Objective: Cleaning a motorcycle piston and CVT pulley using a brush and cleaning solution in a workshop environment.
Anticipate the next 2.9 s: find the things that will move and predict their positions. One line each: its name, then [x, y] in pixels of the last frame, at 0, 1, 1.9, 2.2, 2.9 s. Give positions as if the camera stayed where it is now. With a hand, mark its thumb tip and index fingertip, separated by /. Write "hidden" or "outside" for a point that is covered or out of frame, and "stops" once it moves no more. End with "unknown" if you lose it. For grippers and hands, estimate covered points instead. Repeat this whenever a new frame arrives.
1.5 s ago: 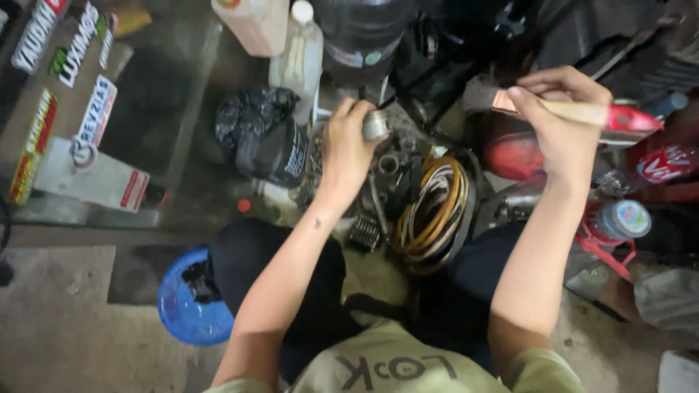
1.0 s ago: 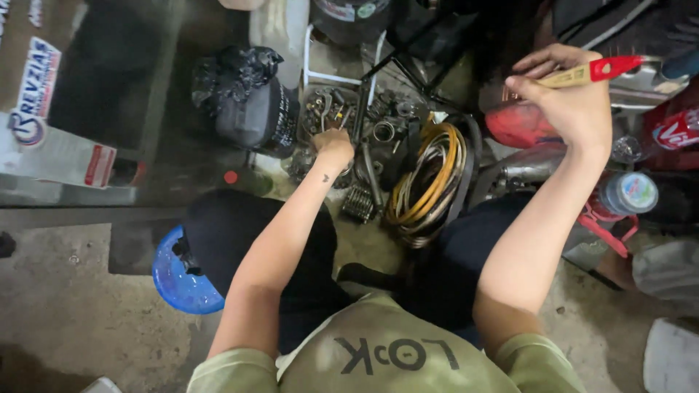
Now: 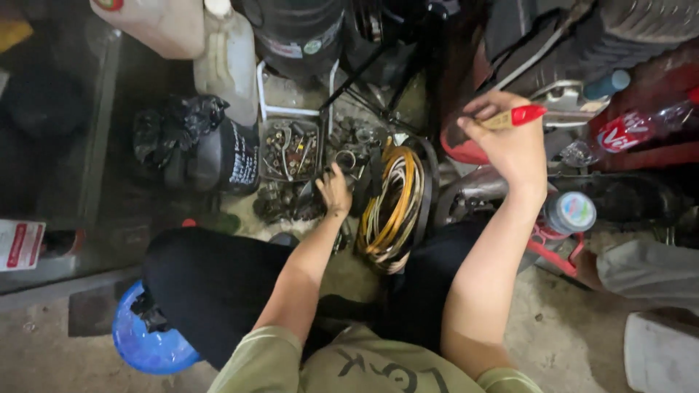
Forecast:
paintbrush with red-tipped wooden handle: [499, 121] [477, 118] [459, 127] [451, 128] [514, 223]
left hand: [349, 186]/[331, 164] [326, 204]/[310, 191] [294, 175]/[263, 158] [290, 138]/[255, 120] [343, 68]/[337, 36]
right hand: [459, 123]/[463, 109] [443, 127]/[448, 122] [424, 140]/[432, 139] [416, 140]/[424, 140] [500, 180]/[505, 178]

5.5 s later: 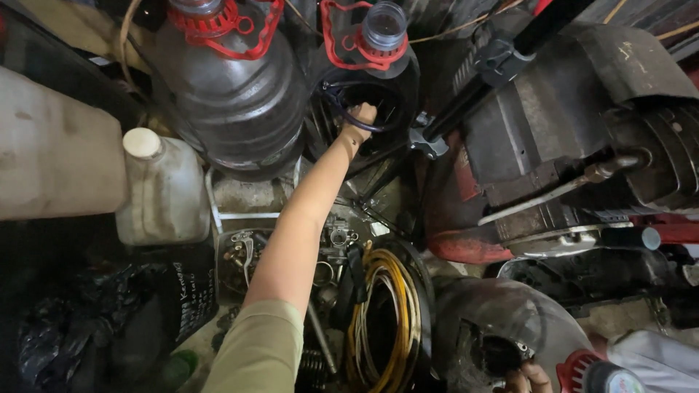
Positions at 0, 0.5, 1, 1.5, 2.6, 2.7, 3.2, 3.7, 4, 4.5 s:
left hand: [366, 124]/[369, 124] [366, 121]/[367, 124] [346, 131]/[357, 114] [332, 116]/[350, 110] [349, 141]/[370, 140] [348, 129]/[376, 123] [355, 113]/[355, 117] [342, 122]/[352, 123] [359, 118]/[354, 119] [343, 116]/[342, 102]

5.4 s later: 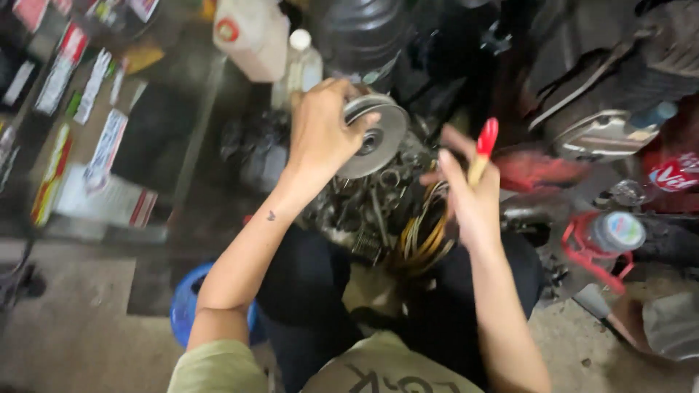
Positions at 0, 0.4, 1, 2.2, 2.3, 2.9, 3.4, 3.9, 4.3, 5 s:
paintbrush with red-tipped wooden handle: [476, 171] [425, 167] [417, 145] [480, 130] [517, 142] [377, 227] [383, 221] [441, 167] [418, 165] [450, 162]
round metal CVT pulley: [368, 138] [360, 200] [352, 203] [378, 174] [377, 175] [380, 174] [362, 183] [359, 178] [354, 181] [380, 174]
left hand: [379, 118]/[361, 105] [367, 188]/[355, 170] [331, 177]/[326, 165] [355, 163]/[356, 167] [350, 165]/[363, 156] [342, 145]/[348, 149] [321, 156]/[323, 160] [324, 160]/[343, 157] [325, 160]/[342, 157] [340, 156]/[359, 160]
right hand: [439, 157]/[439, 136] [392, 201]/[381, 158] [372, 166]/[384, 164] [441, 123]/[443, 138] [529, 103]/[496, 90] [351, 188]/[360, 191] [364, 191]/[361, 186] [450, 140]/[429, 143] [427, 142]/[404, 142] [484, 146]/[451, 139]

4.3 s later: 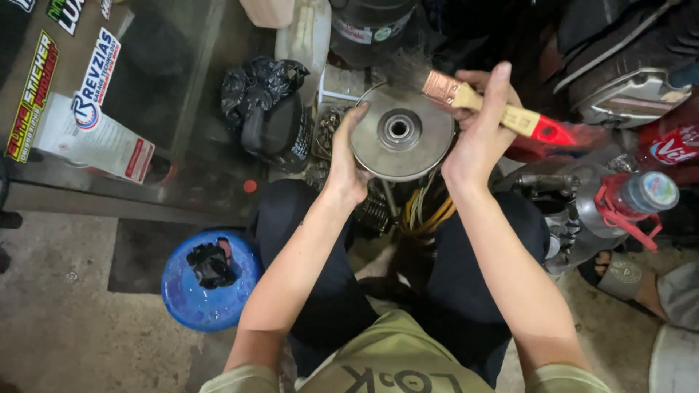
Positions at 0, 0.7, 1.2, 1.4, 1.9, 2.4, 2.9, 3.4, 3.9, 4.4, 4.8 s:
paintbrush with red-tipped wooden handle: [486, 105] [512, 106] [499, 108] [515, 105] [525, 95] [473, 125] [481, 120] [494, 119] [496, 117] [490, 121] [517, 77]
round metal CVT pulley: [400, 130] [421, 126] [412, 123] [418, 120] [419, 124] [392, 130] [410, 142] [416, 147] [421, 157] [419, 153] [427, 111]
left hand: [363, 107]/[377, 108] [372, 108]/[389, 115] [357, 100]/[389, 100] [367, 102]/[402, 101] [374, 92]/[416, 89] [338, 113]/[379, 105] [362, 121]/[393, 117] [370, 121]/[397, 121] [376, 124]/[403, 126] [376, 121]/[400, 123] [382, 84]/[415, 88]
right hand: [506, 74]/[466, 81] [562, 82]/[513, 81] [542, 80]/[495, 85] [564, 77]/[515, 80] [572, 60]/[512, 69] [436, 86]/[433, 96] [428, 100]/[437, 111] [442, 104]/[450, 120] [441, 101]/[444, 122] [435, 105]/[439, 123] [464, 56]/[470, 71]

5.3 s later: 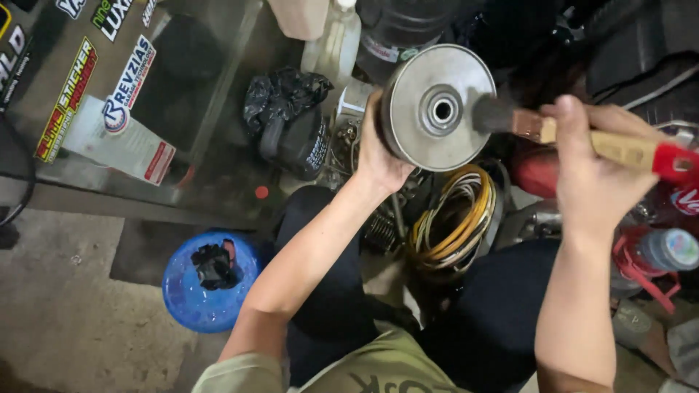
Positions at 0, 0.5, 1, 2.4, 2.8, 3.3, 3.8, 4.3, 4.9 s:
paintbrush with red-tipped wooden handle: [590, 140] [562, 183] [546, 208] [508, 188] [579, 191] [539, 208] [577, 165] [613, 148] [645, 128]
round metal CVT pulley: [439, 109] [434, 115] [436, 118] [445, 124] [452, 131] [454, 134] [454, 135] [451, 134] [448, 134]
left hand: [384, 89]/[421, 82] [372, 95]/[411, 82] [376, 95]/[417, 82] [389, 99]/[432, 96] [399, 103]/[434, 100] [396, 105]/[443, 103] [404, 105]/[443, 106] [399, 105]/[433, 104] [394, 106]/[432, 104]
right hand: [564, 100]/[565, 123] [585, 135]/[619, 189] [487, 151]/[521, 197] [491, 146]/[483, 162] [520, 149]/[518, 194] [475, 174]/[472, 174] [526, 123]/[517, 139] [582, 101]/[576, 128] [627, 81]/[608, 74]

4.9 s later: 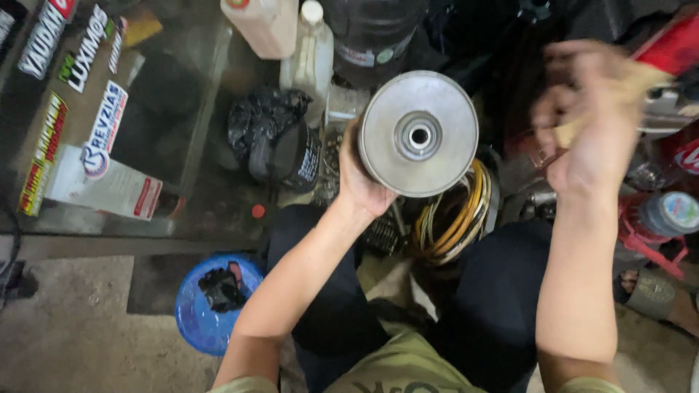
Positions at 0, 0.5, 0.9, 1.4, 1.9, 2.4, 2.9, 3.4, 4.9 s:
paintbrush with red-tipped wooden handle: [606, 104] [479, 109] [465, 114] [501, 92] [594, 80] [516, 88] [506, 104] [466, 122] [451, 192]
round metal CVT pulley: [419, 135] [402, 143] [398, 150] [422, 138] [465, 142] [436, 151] [427, 153] [434, 170] [403, 173]
left hand: [362, 115]/[400, 107] [353, 123]/[379, 120] [349, 126]/[383, 125] [369, 124]/[402, 128] [372, 99]/[439, 84] [414, 112]/[436, 120] [409, 113]/[421, 113] [419, 150]/[405, 115] [359, 159]/[368, 168]
right hand: [578, 59]/[561, 55] [420, 122]/[430, 109] [416, 118]/[426, 127] [437, 90]/[448, 100] [493, 71]/[522, 96] [467, 85]/[489, 101] [452, 132]/[480, 102] [439, 150]/[474, 140] [410, 197]/[432, 172]

